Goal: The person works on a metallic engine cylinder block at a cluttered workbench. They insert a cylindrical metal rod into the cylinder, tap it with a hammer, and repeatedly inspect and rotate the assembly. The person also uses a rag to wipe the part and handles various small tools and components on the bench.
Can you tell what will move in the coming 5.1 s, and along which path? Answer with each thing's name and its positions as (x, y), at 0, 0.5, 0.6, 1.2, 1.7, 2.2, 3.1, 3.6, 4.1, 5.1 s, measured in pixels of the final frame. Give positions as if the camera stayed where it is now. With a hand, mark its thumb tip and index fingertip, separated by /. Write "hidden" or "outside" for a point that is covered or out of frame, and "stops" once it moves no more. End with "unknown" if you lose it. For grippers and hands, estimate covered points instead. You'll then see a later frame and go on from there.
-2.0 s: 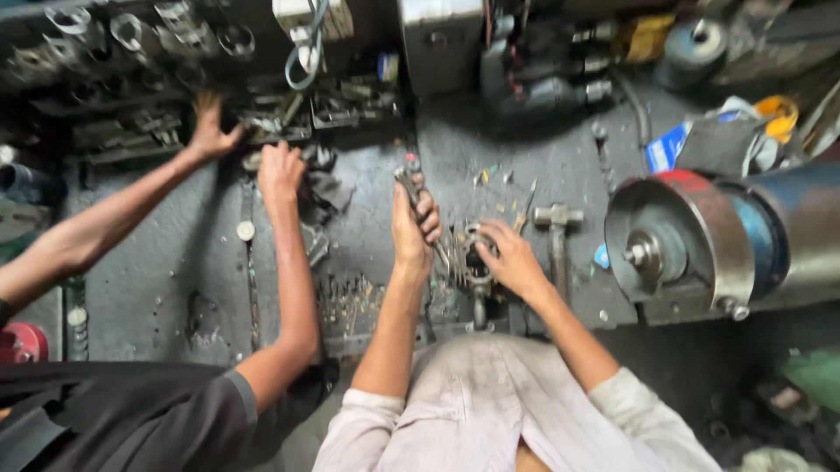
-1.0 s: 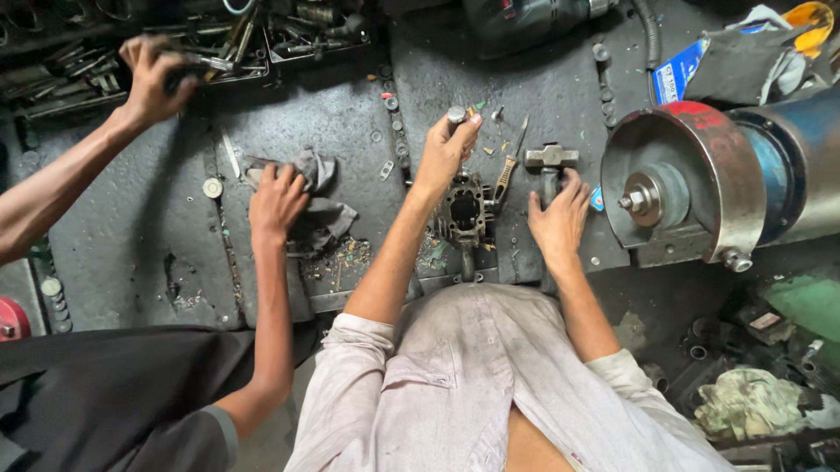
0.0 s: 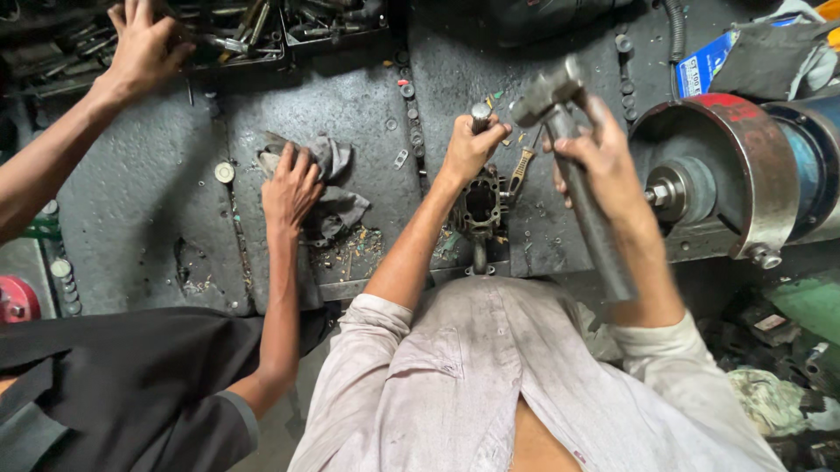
hammer: (572, 157) (545, 148) (558, 140) (556, 136) (557, 137) (548, 144) (576, 116) (540, 147) (544, 97) (552, 143)
left hand: (506, 125)/(488, 143) (509, 132)/(504, 143) (511, 134)/(502, 147) (506, 122)/(493, 144) (505, 132)/(492, 149) (504, 135)/(501, 144) (502, 133)/(489, 146) (505, 140)/(505, 151) (504, 143)/(495, 153) (505, 142)/(498, 159)
right hand: (563, 143)/(567, 89) (503, 115)/(503, 56) (520, 110)/(518, 52) (526, 108)/(528, 40) (530, 111)/(531, 38) (512, 113)/(519, 61) (560, 60)/outside (498, 110)/(500, 73) (517, 73)/(536, 10) (525, 102)/(524, 48)

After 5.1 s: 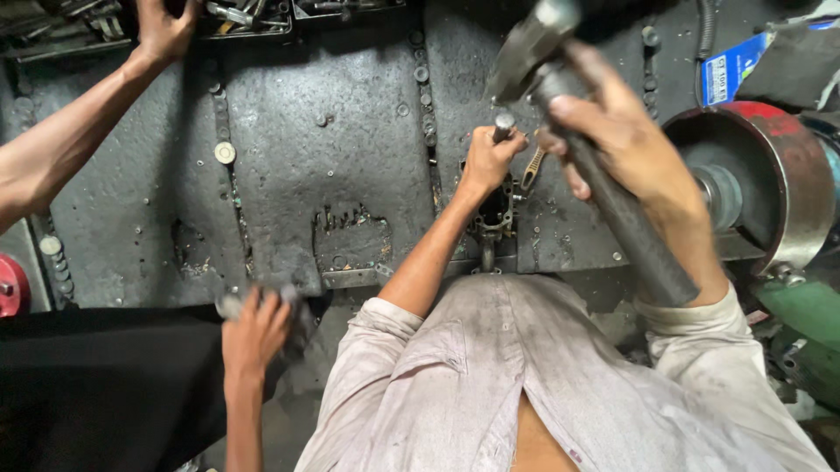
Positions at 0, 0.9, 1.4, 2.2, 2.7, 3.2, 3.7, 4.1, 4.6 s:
metal engine cylinder head: (493, 207) (493, 207) (493, 207) (493, 207) (493, 207) (493, 207) (493, 195) (489, 198) (469, 210)
cylindrical metal rod: (503, 128) (498, 129) (501, 127) (502, 129) (474, 92) (332, 84) stops
hammer: (588, 147) (638, 91) (603, 131) (597, 116) (592, 175) (591, 187) (594, 181) stops
small engine valve: (533, 90) (533, 90) (533, 90) (533, 90) (533, 90) (533, 90) (544, 91) (548, 119) (566, 168)
left hand: (523, 133)/(514, 149) (519, 139)/(511, 153) (519, 134)/(513, 147) (520, 140)/(521, 151) (499, 96)/(503, 110) (406, 116)/(398, 125) (488, 257)/(487, 245) (500, 266)/(490, 249) (485, 121)/(463, 122)
right hand: (564, 103)/(562, 41) (681, 35)/outside (579, 85)/(574, 26) (578, 80)/(615, 7) (576, 145)/(587, 109) (573, 197)/(601, 167) (537, 96)/(550, 76) (546, 135)/(559, 138) (556, 183)/(566, 150)

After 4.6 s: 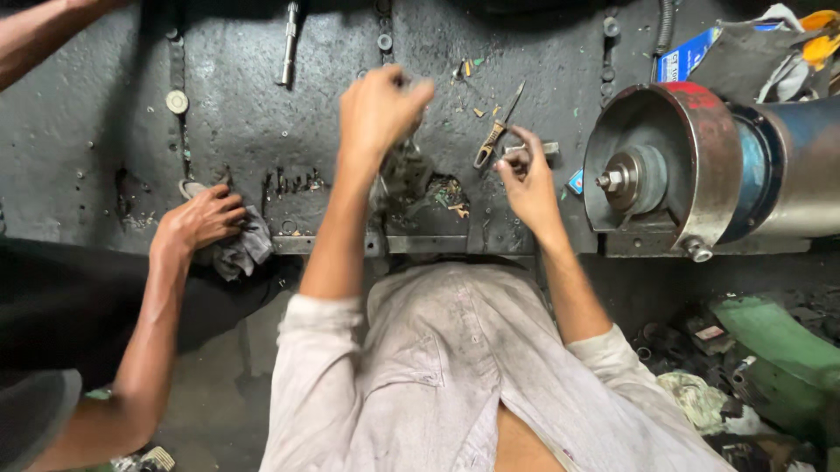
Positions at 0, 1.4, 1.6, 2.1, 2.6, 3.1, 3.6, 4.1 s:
metal engine cylinder head: (404, 173) (401, 123) (408, 118) (419, 128) stops
small engine valve: (514, 152) hidden (501, 72) stops
small engine valve: (457, 71) hidden (464, 71) (490, 117) (448, 134) (416, 125) stops
left hand: (427, 84)/(410, 87) (459, 115)/(463, 71) (437, 161)/(438, 142) (393, 173)/(391, 177) (397, 161)/(398, 158) stops
right hand: (502, 165)/(514, 132) (476, 88)/(485, 59) (457, 74)/(460, 60) (504, 89)/(503, 93) (450, 130)/(464, 122) (416, 122)/(429, 119) (426, 142)/(417, 119) (430, 155)/(425, 134)

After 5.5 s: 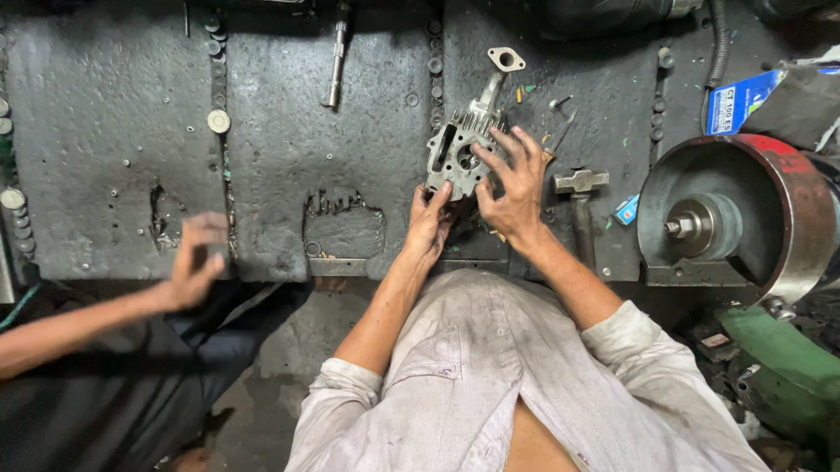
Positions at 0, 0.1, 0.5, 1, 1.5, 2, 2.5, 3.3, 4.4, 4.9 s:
right hand: (484, 181)/(475, 150) (475, 183)/(467, 159) (477, 184)/(471, 156) (478, 182)/(472, 160) (481, 174)/(471, 159) (472, 170)/(473, 159) (468, 174)/(473, 156) (561, 86)/(558, 79) (474, 167)/(480, 152) (484, 170)/(482, 155)

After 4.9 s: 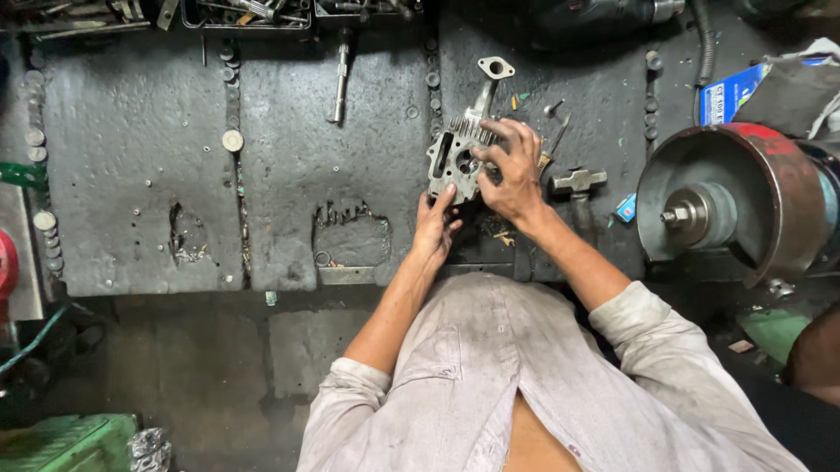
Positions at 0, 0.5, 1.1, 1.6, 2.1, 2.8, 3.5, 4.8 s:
metal engine cylinder head: (463, 160) (464, 155) (465, 160) (466, 159) (469, 157) (474, 153) (241, 229) (78, 238)
small engine valve: (553, 108) (553, 108) (553, 108) (553, 108) (553, 108) (566, 93) hidden (136, 122)
left hand: (451, 187)/(445, 184) (454, 183)/(448, 180) (454, 191)/(449, 190) (452, 186)/(447, 181) (450, 184)/(422, 185) (447, 143)/(431, 149) (205, 230)/(207, 234) (78, 273)/(95, 271)
right hand: (483, 171)/(481, 157) (486, 169)/(482, 158) (472, 191)/(471, 181) (470, 186)/(472, 169) (498, 169)/(503, 150) (578, 68)/(577, 81) (420, 211)/(436, 158) (126, 141)/(136, 133)

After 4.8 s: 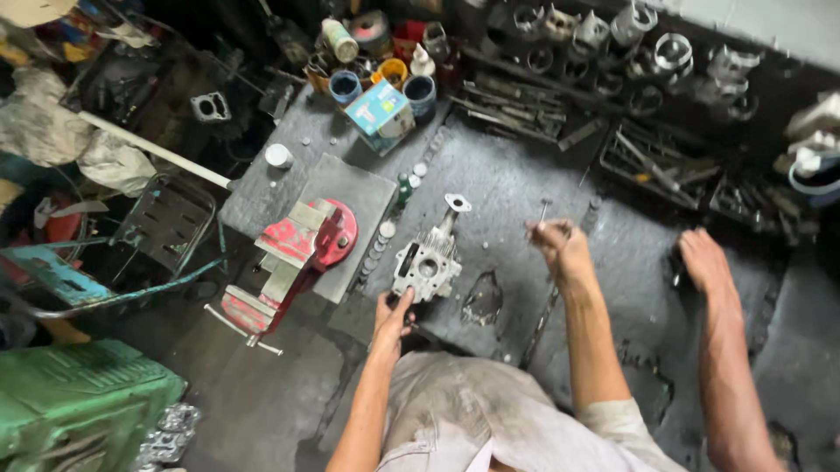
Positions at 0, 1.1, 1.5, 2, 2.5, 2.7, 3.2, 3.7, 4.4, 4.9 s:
metal engine cylinder head: (428, 266) (422, 268) (429, 266) (429, 267) (429, 267) (429, 267) (453, 278) (463, 263) (453, 263) (454, 263)
small engine valve: (542, 212) (481, 213) (454, 213) (397, 205) (356, 199) stops
left hand: (411, 293)/(403, 292) (415, 296)/(404, 283) (414, 295)/(406, 286) (361, 294)/(372, 288) (335, 310)/(351, 302) (370, 302)/(381, 293) (433, 263)/(429, 245) (485, 218)/(485, 201) (433, 296)/(427, 288) (434, 286)/(425, 268)
right hand: (543, 227)/(548, 223) (408, 272)/(424, 264) (455, 194)/(450, 190) (355, 207)/(366, 191) (340, 194)/(358, 184) (396, 173)/(415, 169) (515, 274)/(526, 271) (445, 302)/(451, 296) (453, 251)/(467, 252) (450, 252)/(462, 255)

